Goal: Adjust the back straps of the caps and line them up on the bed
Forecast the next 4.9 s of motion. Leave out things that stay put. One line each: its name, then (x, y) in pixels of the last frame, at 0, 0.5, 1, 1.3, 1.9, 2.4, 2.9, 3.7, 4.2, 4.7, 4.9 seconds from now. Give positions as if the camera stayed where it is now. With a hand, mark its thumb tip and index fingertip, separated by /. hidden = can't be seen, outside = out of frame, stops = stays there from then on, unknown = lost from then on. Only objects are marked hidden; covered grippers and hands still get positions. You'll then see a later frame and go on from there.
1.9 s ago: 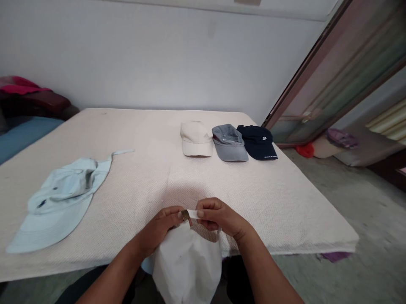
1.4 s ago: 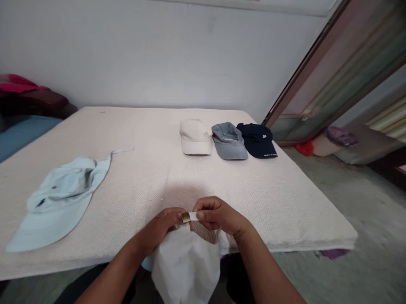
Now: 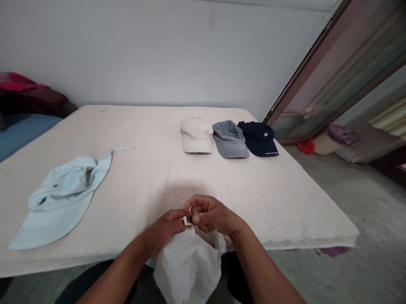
white CK cap: (188, 264) (189, 257) (192, 258) (193, 260) (193, 264) (194, 266) (196, 265) (201, 263) (203, 261) (182, 230) (174, 211)
left hand: (192, 222)/(197, 219) (181, 207)/(185, 212) (184, 210)/(187, 216) (183, 212)/(187, 215) (191, 222)/(190, 213) (192, 224)/(192, 224) (194, 219)/(201, 218) (196, 215)/(203, 220) (197, 215)/(198, 225) (155, 189)/(160, 188) (136, 181)/(145, 174)
right hand: (194, 221)/(187, 211) (198, 208)/(202, 216) (198, 206)/(203, 215) (196, 211)/(204, 216) (196, 215)/(201, 222) (196, 219)/(200, 225) (197, 214)/(191, 208) (194, 216)/(192, 213) (198, 216)/(194, 212) (209, 197)/(205, 201) (217, 204)/(212, 202)

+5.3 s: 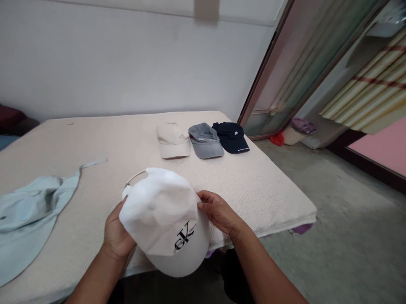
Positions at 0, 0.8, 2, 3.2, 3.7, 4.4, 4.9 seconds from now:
white CK cap: (166, 220) (214, 188) (256, 176) stops
pale blue cap: (27, 220) (27, 220) (27, 220) (27, 220) outside (34, 227) (120, 243)
left hand: (128, 199)/(137, 189) (164, 192)/(172, 186) (167, 202)/(168, 200) outside (9, 242)/outside (57, 217)/(54, 214) (97, 254)/(106, 227)
right hand: (198, 205)/(196, 200) (259, 188)/(259, 185) (297, 193)/(296, 187) (149, 220)/(144, 225) (139, 220)/(135, 224) (139, 224)/(134, 226) (160, 188)/(145, 199)

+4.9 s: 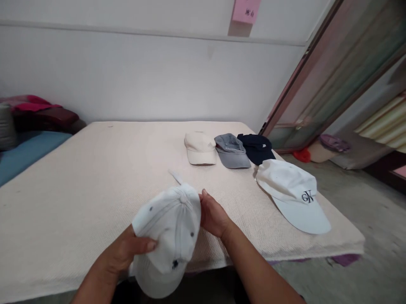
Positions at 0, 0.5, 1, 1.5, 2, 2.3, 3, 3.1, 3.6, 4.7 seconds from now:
pale blue cap: (166, 236) (182, 237) (196, 250) (202, 255) (204, 262) (203, 262) (202, 265) (202, 266) (203, 266) (203, 271)
left hand: (153, 243)/(156, 219) (166, 202)/(179, 201) (187, 208)/(191, 205) (195, 211)/(197, 206) (195, 208)/(199, 207) (192, 209)/(196, 208) (201, 215)/(203, 218) (202, 217)/(205, 219) (203, 216)/(207, 218) (205, 220)/(205, 229)
right hand: (201, 190)/(187, 199) (215, 208)/(204, 199) (228, 210)/(219, 199) (238, 190)/(237, 184) (216, 203)/(211, 207) (216, 201)/(213, 206) (209, 212)/(207, 218) (209, 212)/(206, 217) (210, 211)/(209, 216) (210, 219)/(211, 223)

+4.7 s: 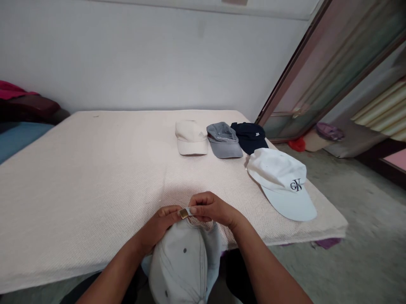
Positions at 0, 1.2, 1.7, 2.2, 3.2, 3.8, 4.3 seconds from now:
left hand: (186, 211)/(186, 221) (186, 216)/(194, 214) (187, 218)/(191, 220) (187, 221)/(195, 219) (192, 222)/(200, 221) (188, 217)/(194, 219) (190, 223)/(197, 225)
right hand: (191, 211)/(193, 215) (191, 207)/(186, 208) (191, 213)/(192, 213) (189, 216)/(182, 211) (191, 219)/(188, 213) (190, 219)/(187, 214) (188, 222)/(186, 217)

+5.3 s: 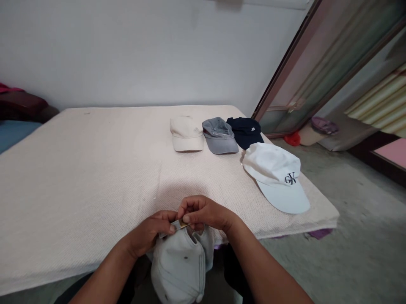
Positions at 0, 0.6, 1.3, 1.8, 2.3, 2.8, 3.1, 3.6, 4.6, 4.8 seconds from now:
pale blue cap: (182, 263) (183, 263) (171, 243) (203, 209) (230, 203) (234, 203) (234, 190) (238, 191) (231, 189) (235, 191)
left hand: (176, 231)/(188, 224) (184, 221)/(193, 221) (149, 191)/(153, 196) (159, 180)/(173, 178) (194, 185)/(203, 188) (203, 192)/(203, 182) (208, 187)/(212, 184) (213, 200)/(214, 190) (208, 202)/(207, 199) (210, 208)/(211, 205)
right hand: (184, 220)/(180, 217) (183, 220)/(180, 216) (188, 211)/(185, 212) (221, 182)/(219, 182) (237, 173)/(236, 171) (239, 173)/(235, 166) (241, 166)/(238, 159) (250, 163)/(248, 157) (249, 188)/(245, 184) (255, 181)/(251, 178)

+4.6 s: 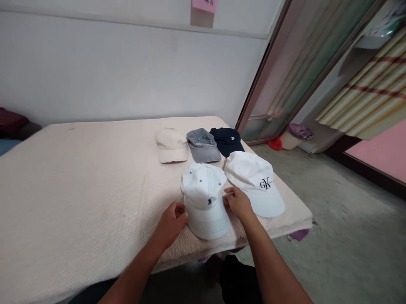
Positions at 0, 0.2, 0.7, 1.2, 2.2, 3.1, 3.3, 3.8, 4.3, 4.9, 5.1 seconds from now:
pale blue cap: (206, 199) (208, 201) (198, 203) stops
left hand: (188, 213)/(187, 210) (189, 219)/(191, 216) (172, 219)/(164, 228) (139, 223)/(128, 235) (108, 209)/(76, 183) (75, 220)/outside (69, 220)/outside (83, 211)/(53, 189) (148, 211)/(140, 223) (160, 205)/(160, 212) (158, 206)/(158, 211)
right hand: (229, 196)/(225, 192) (232, 189)/(229, 186) (178, 214)/(171, 214) (149, 222)/(146, 223) (154, 185)/(172, 150) (155, 191)/(172, 154) (154, 191)/(170, 154) (158, 191)/(171, 156) (199, 178)/(198, 178) (196, 193)/(195, 192) (194, 199)/(193, 196)

